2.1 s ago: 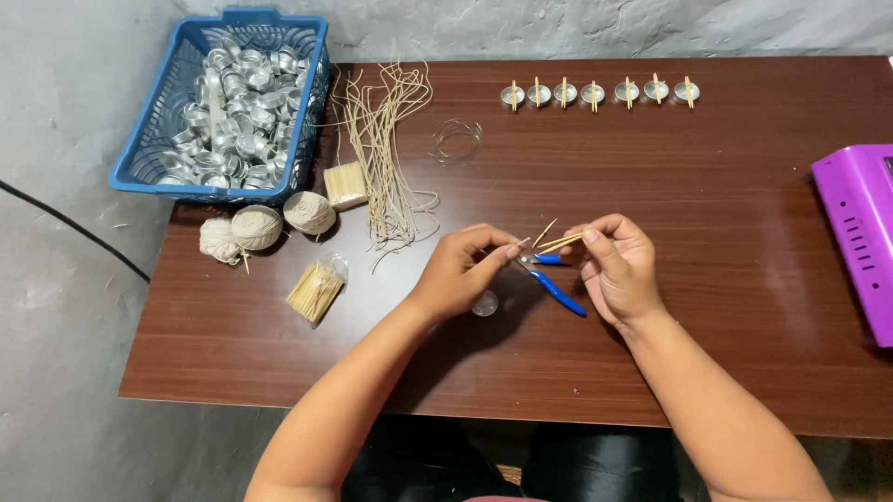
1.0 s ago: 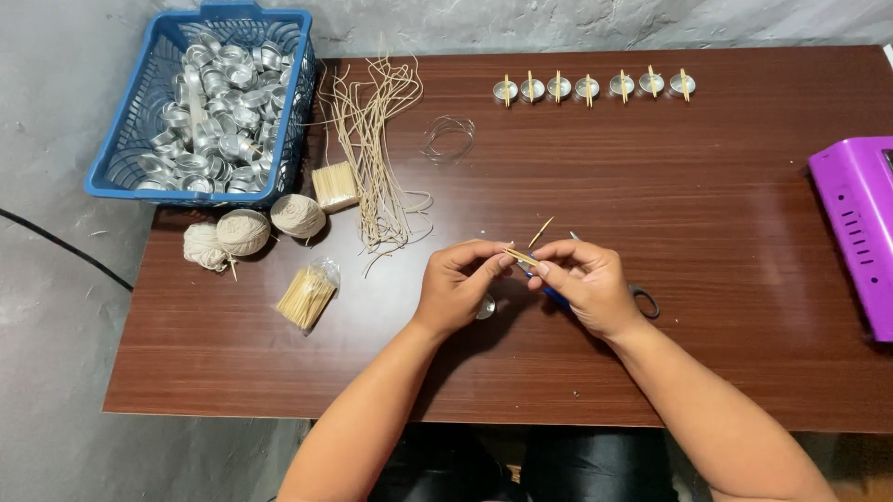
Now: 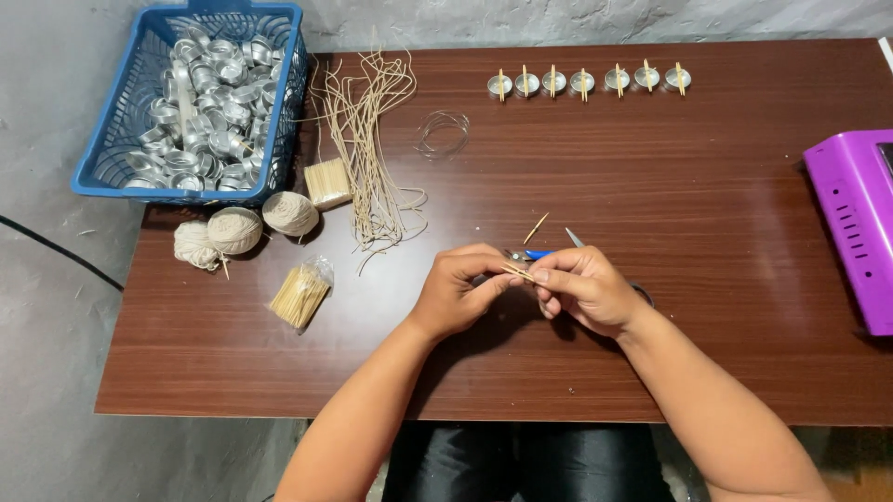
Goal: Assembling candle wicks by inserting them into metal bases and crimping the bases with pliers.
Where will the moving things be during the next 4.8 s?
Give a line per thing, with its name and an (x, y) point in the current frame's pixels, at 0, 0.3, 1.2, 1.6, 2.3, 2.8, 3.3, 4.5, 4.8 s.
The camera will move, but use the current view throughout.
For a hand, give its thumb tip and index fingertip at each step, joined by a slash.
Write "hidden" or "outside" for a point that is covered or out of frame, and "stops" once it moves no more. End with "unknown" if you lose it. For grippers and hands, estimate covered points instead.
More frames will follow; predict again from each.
right hand: (535, 274)/(528, 280) (531, 272)/(524, 277) (529, 272)/(519, 266) (530, 271)/(521, 271) (529, 274)/(514, 270) (528, 273)/(515, 267) (527, 270)/(521, 266) (522, 274)/(524, 255) (527, 268)/(521, 264)

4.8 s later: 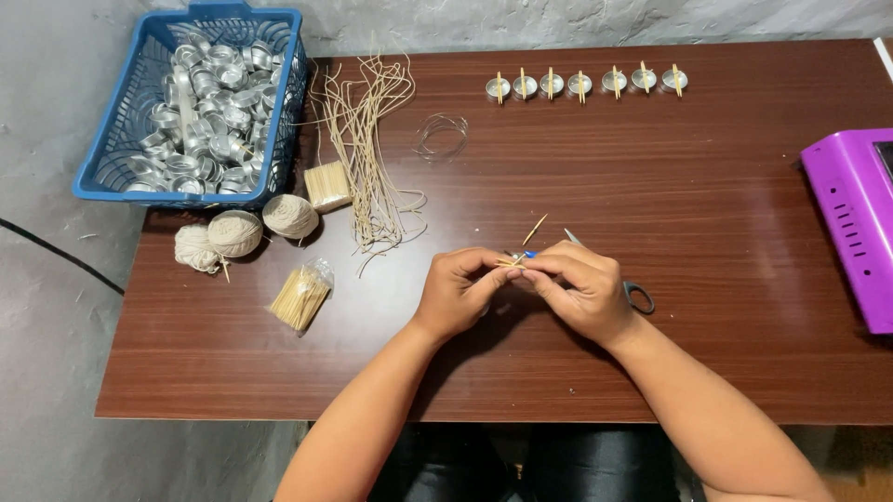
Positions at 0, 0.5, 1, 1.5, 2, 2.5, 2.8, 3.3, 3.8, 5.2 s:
pair of wooden toothpicks: (515, 265) (513, 267) (513, 267) (513, 267) (514, 268) (515, 269) (513, 269) (510, 265) (492, 246) (518, 277)
short piece of wick: (534, 229) (534, 229) (534, 229) (534, 229) (534, 229) (534, 229) (534, 229) (534, 229) (534, 229) (526, 270)
left hand: (517, 270)/(517, 269) (521, 274)/(521, 274) (521, 272)/(523, 269) (519, 271)/(523, 270) (522, 269)/(524, 271) (524, 275)/(525, 269) (523, 275)/(524, 271) (518, 271)/(520, 270) (494, 247)/(494, 248) (519, 280)/(521, 274)
right hand: (527, 270)/(521, 266) (528, 270)/(521, 268) (526, 270)/(521, 270) (524, 275)/(522, 276) (523, 275)/(525, 274) (523, 277)/(526, 280) (522, 279)/(525, 283) (520, 278)/(519, 274) (559, 230)/(551, 217) (530, 272)/(528, 259)

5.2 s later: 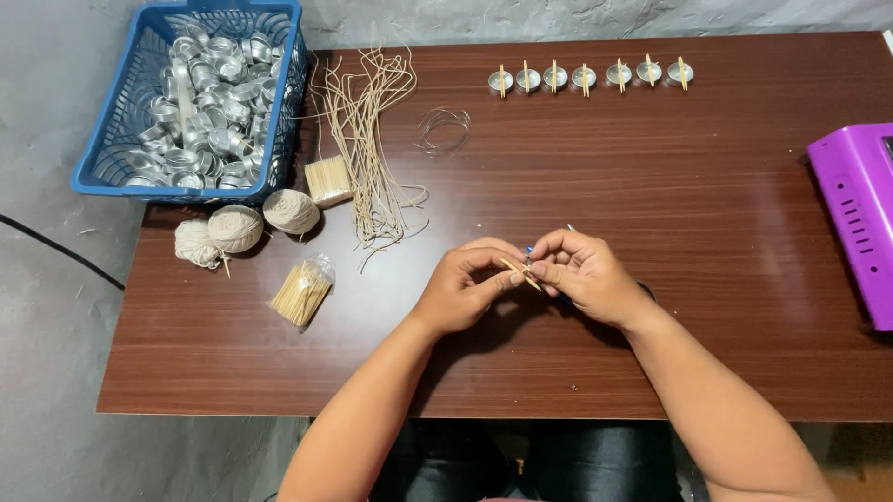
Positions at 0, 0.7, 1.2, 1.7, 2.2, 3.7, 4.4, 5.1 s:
pair of wooden toothpicks: (522, 273) (510, 258) (514, 271) (513, 256) (499, 247) (512, 255) (490, 234) (511, 265)
left hand: (522, 276)/(525, 270) (509, 258)/(508, 255) (518, 271)/(517, 271) (512, 257)/(510, 256) (500, 248)/(503, 249) (508, 254)/(507, 253) (475, 234)/(477, 236) (513, 260)/(511, 267)
right hand: (533, 268)/(531, 255) (532, 275)/(536, 245) (545, 264)/(556, 252) (539, 269)/(542, 266) (539, 280)/(540, 283) (571, 248)/(595, 228) (575, 241)/(581, 215) (537, 280)/(535, 275)

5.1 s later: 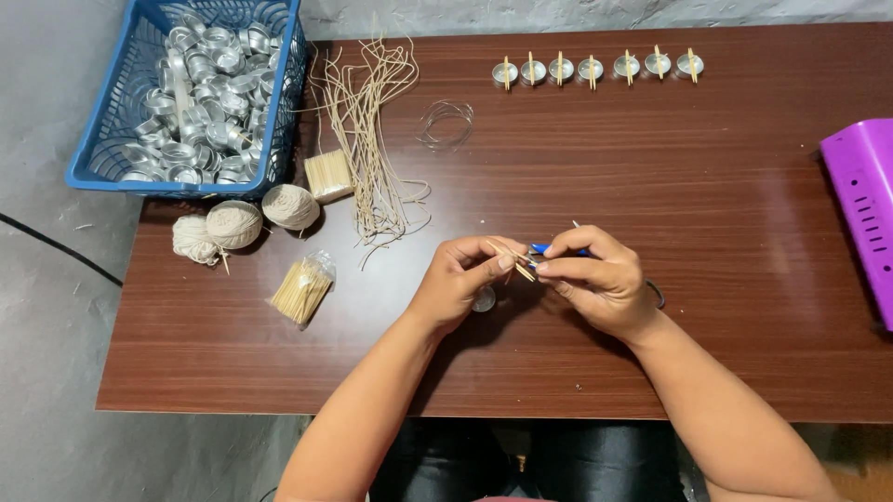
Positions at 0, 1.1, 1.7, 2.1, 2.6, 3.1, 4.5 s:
pair of wooden toothpicks: (513, 262) (523, 269) (522, 260) (524, 259) (527, 262) (525, 269) (519, 245)
short piece of wick: (526, 258) (530, 270) (527, 265) (528, 263) (528, 258) (524, 262) (517, 241)
left hand: (515, 257)/(513, 265) (527, 271)/(531, 267) (521, 264)/(528, 258) (520, 259)/(524, 252) (519, 264)/(525, 258) (509, 278)/(517, 271) (512, 250)/(518, 248)
right hand: (540, 277)/(538, 272) (533, 268)/(528, 275) (535, 261)/(529, 266) (535, 260)/(529, 265) (535, 263)/(532, 270) (533, 267)/(527, 272) (543, 249)/(536, 258)

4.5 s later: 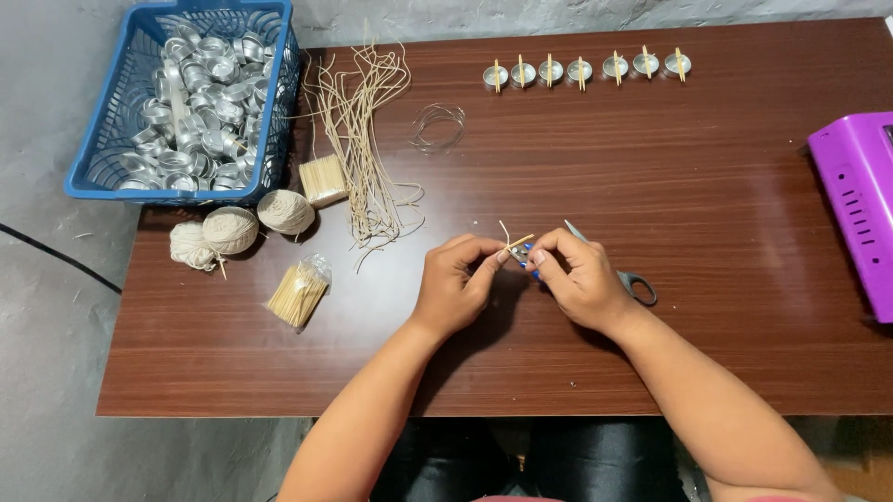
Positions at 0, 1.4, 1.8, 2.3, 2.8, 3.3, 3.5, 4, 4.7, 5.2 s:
pair of wooden toothpicks: (512, 245) (535, 260) (536, 259) (541, 257) (538, 258) (527, 249) (528, 249) (524, 250) (527, 254) (529, 261)
short piece of wick: (509, 241) (528, 252) (530, 249) (530, 250) (528, 251) (521, 261) (522, 259) (521, 262) (525, 267) (528, 273)
left hand: (505, 250)/(511, 248) (523, 270)/(534, 268) (523, 264)/(529, 264) (513, 269)/(529, 271) (507, 265)/(527, 256) (507, 260)/(521, 246) (509, 260)/(523, 246) (513, 260)/(522, 250) (516, 265)/(522, 260) (522, 272)/(527, 269)
right hand: (536, 249)/(529, 258) (530, 261)/(530, 257) (534, 258)/(534, 256) (538, 255)/(537, 256) (531, 259)/(531, 255) (536, 260)/(530, 239) (535, 260)/(531, 230) (531, 251)/(520, 241) (524, 257)/(517, 241) (529, 267)/(521, 250)

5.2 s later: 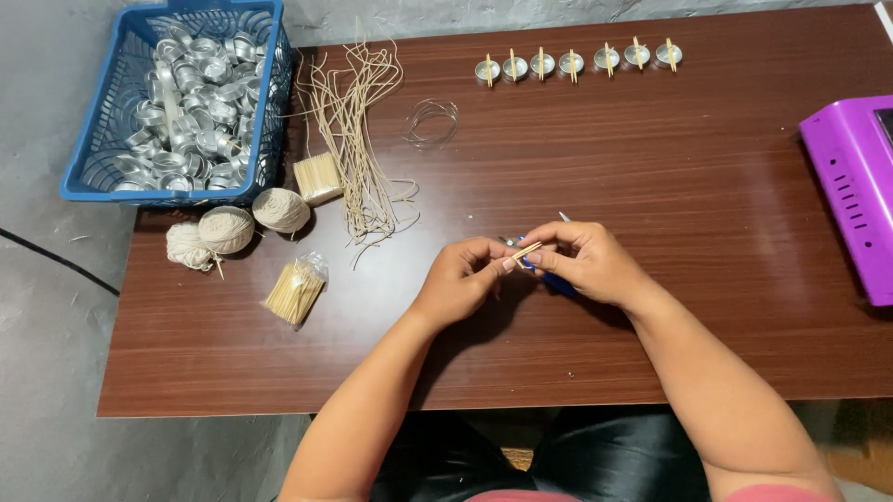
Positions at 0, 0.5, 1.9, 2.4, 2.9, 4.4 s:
right hand: (524, 258)/(515, 242) (522, 263)/(518, 259) (530, 259)/(523, 255) (530, 266)/(523, 262) (537, 256)/(529, 252) (523, 262)/(520, 257)

